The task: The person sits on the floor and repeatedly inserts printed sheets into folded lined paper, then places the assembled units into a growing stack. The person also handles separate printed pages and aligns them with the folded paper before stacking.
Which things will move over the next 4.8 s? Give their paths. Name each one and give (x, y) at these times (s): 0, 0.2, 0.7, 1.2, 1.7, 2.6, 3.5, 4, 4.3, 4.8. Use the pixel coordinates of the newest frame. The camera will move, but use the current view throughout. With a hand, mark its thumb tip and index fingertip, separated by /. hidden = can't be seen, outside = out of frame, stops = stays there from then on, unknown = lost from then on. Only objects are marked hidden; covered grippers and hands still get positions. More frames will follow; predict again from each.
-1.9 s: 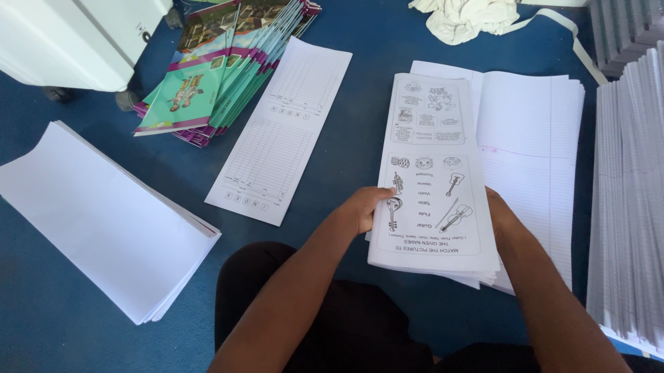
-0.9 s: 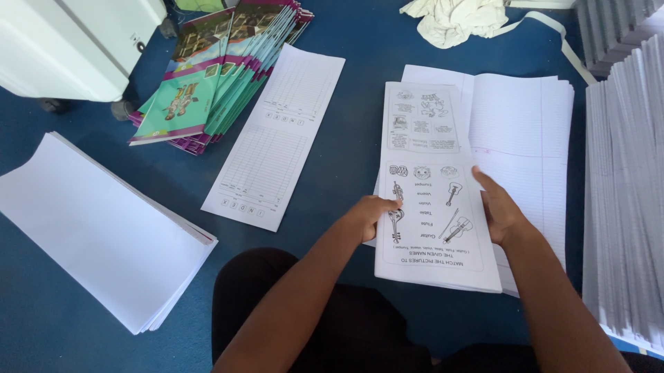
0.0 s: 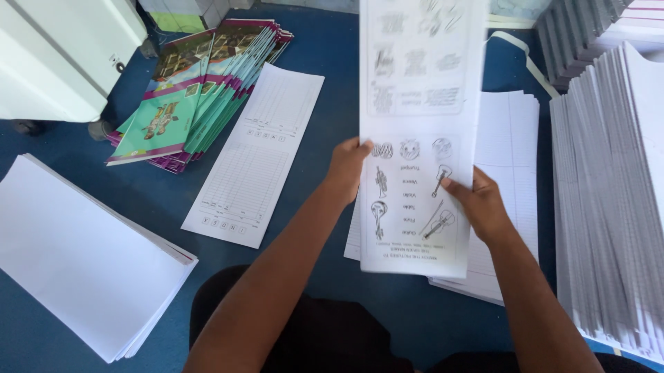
folded paper set with picture worksheet outside: (420, 126) (438, 117) (445, 127) (444, 134) (446, 134) (447, 127) (350, 96) (219, 99) (117, 122) (40, 187)
left hand: (371, 142)/(378, 143) (387, 131)/(395, 127) (390, 139)/(399, 128) (392, 138)/(398, 128) (399, 152)/(405, 141) (395, 179)/(397, 171) (330, 161)/(335, 153) (210, 169)/(220, 154) (115, 196)/(129, 179) (34, 263)/(47, 244)
right hand: (442, 183)/(442, 169) (457, 174)/(458, 161) (459, 177)/(459, 162) (456, 176)/(460, 163) (459, 174)/(459, 164) (447, 198)/(446, 192) (406, 191)/(403, 184) (301, 182)/(299, 171) (219, 193)/(218, 180) (145, 247)/(141, 234)

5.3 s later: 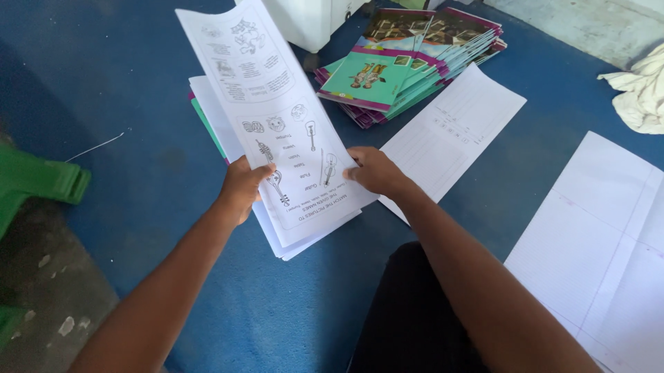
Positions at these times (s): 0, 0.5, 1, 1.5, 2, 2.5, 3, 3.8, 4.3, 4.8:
folded paper set with picture worksheet outside: (275, 114) (265, 144) (265, 148) (264, 148) (266, 151) (257, 145) stops
open lined paper section: (617, 249) (617, 249) (617, 249) (617, 249) (617, 249) (617, 249) (617, 249) (617, 249) (613, 262) (619, 261)
left hand: (273, 165)/(276, 157) (265, 188)/(267, 182) (265, 188)/(265, 185) (265, 196)/(259, 190) (276, 199)/(239, 198) (326, 153)/(288, 124) (479, 143)/(463, 97) (552, 253)/(530, 250) (535, 263)/(508, 256) (554, 266)/(524, 262)
right hand: (344, 174)/(340, 163) (328, 186)/(323, 174) (327, 192)/(333, 175) (325, 195)/(338, 183) (320, 189)/(342, 180) (368, 130)/(378, 120) (522, 154)/(532, 148) (630, 330)/(652, 316) (615, 334)/(642, 330) (618, 333)/(642, 331)

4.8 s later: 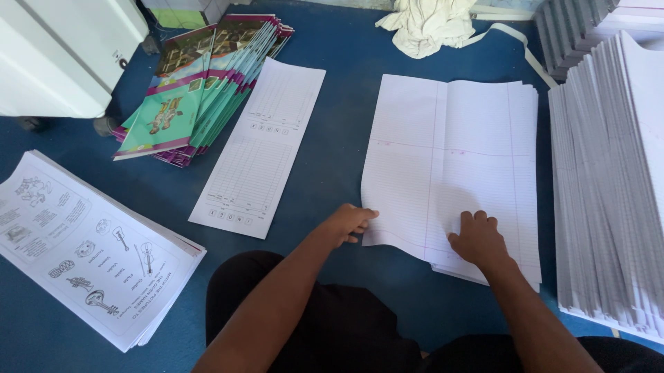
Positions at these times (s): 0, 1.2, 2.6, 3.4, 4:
left hand: (377, 212)/(366, 218) (398, 242)/(398, 239) (312, 192)/(302, 186) (227, 216)/(193, 207) (225, 215)/(191, 207)
right hand: (450, 236)/(467, 223) (449, 235)/(466, 222) (450, 232)/(464, 217) (477, 228)/(524, 230) (496, 216)/(515, 230)

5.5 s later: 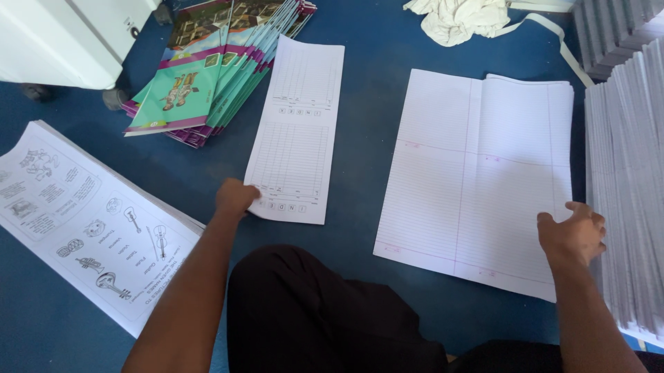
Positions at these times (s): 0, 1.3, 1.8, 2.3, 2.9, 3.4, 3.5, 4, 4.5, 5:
bundle of folded printed index sheets: (299, 130) (330, 123) (332, 135) (331, 136) (331, 138) (344, 141) (346, 141) (359, 140) (360, 146) (372, 137)
left hand: (258, 193)/(249, 193) (334, 162)/(336, 161) (350, 177)/(353, 172) (353, 175)/(353, 171) (331, 158)/(334, 162) (344, 156)/(351, 148) (351, 158)/(354, 145) (379, 180)/(372, 163) (400, 186)/(365, 167) (379, 143)/(358, 149)
right hand: (544, 222)/(576, 209) (398, 214)/(403, 188) (386, 232)/(384, 212) (388, 228)/(384, 213) (383, 233)/(383, 215) (379, 237)/(372, 222) (378, 225)/(372, 212) (371, 152)/(372, 160) (382, 161)/(378, 166) (393, 143)/(388, 144)

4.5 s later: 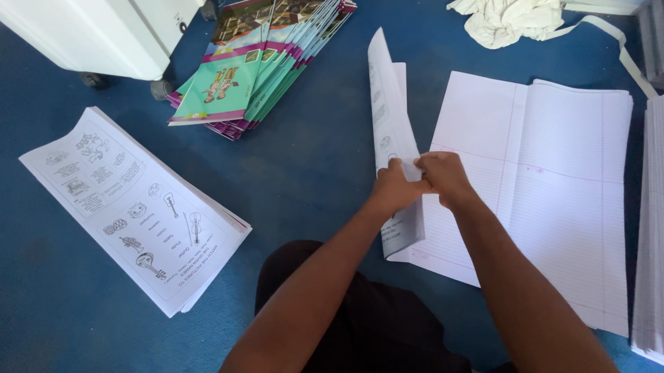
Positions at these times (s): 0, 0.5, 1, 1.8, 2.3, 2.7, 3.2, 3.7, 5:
bundle of folded printed index sheets: (394, 145) (408, 136) (401, 137) (394, 139) (404, 146) (406, 148) (404, 145) (406, 148) (400, 145)
left hand: (435, 189)/(399, 166) (417, 143)/(392, 148) (416, 141)/(386, 149) (407, 154)/(381, 156) (377, 149)/(371, 150) (345, 145)/(338, 140) (358, 148)/(357, 151) (343, 152)/(337, 148) (398, 154)/(387, 157)
right hand: (417, 161)/(412, 166) (431, 144)/(424, 144) (424, 130)/(418, 134) (414, 144)/(409, 147) (433, 148)/(430, 149) (475, 149)/(467, 154) (463, 147)/(458, 150) (482, 159)/(478, 164) (451, 149)/(437, 155)

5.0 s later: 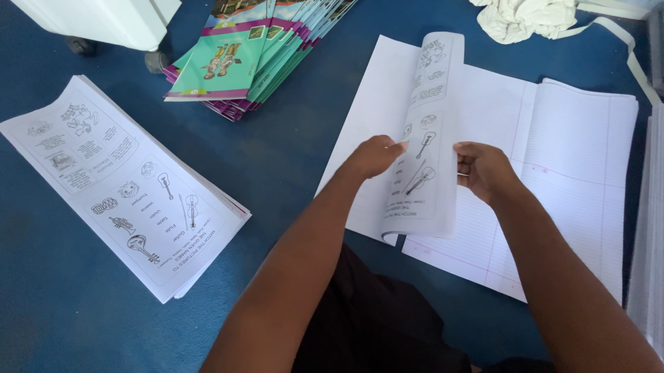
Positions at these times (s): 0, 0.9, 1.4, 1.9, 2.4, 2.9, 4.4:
bundle of folded printed index sheets: (407, 137) (402, 139) (407, 139) (423, 147) (423, 148) (422, 145) (417, 148)
left hand: (405, 145)/(391, 148) (425, 174)/(400, 152) (353, 150)/(345, 146) (350, 154)/(341, 147) (349, 154)/(341, 147) (403, 161)/(406, 158) (420, 146)/(411, 155)
right hand: (460, 144)/(445, 150) (437, 144)/(432, 146) (473, 156)/(467, 159) (508, 185)/(501, 193) (508, 200)/(506, 205) (512, 178)/(497, 184) (464, 160)/(455, 165)

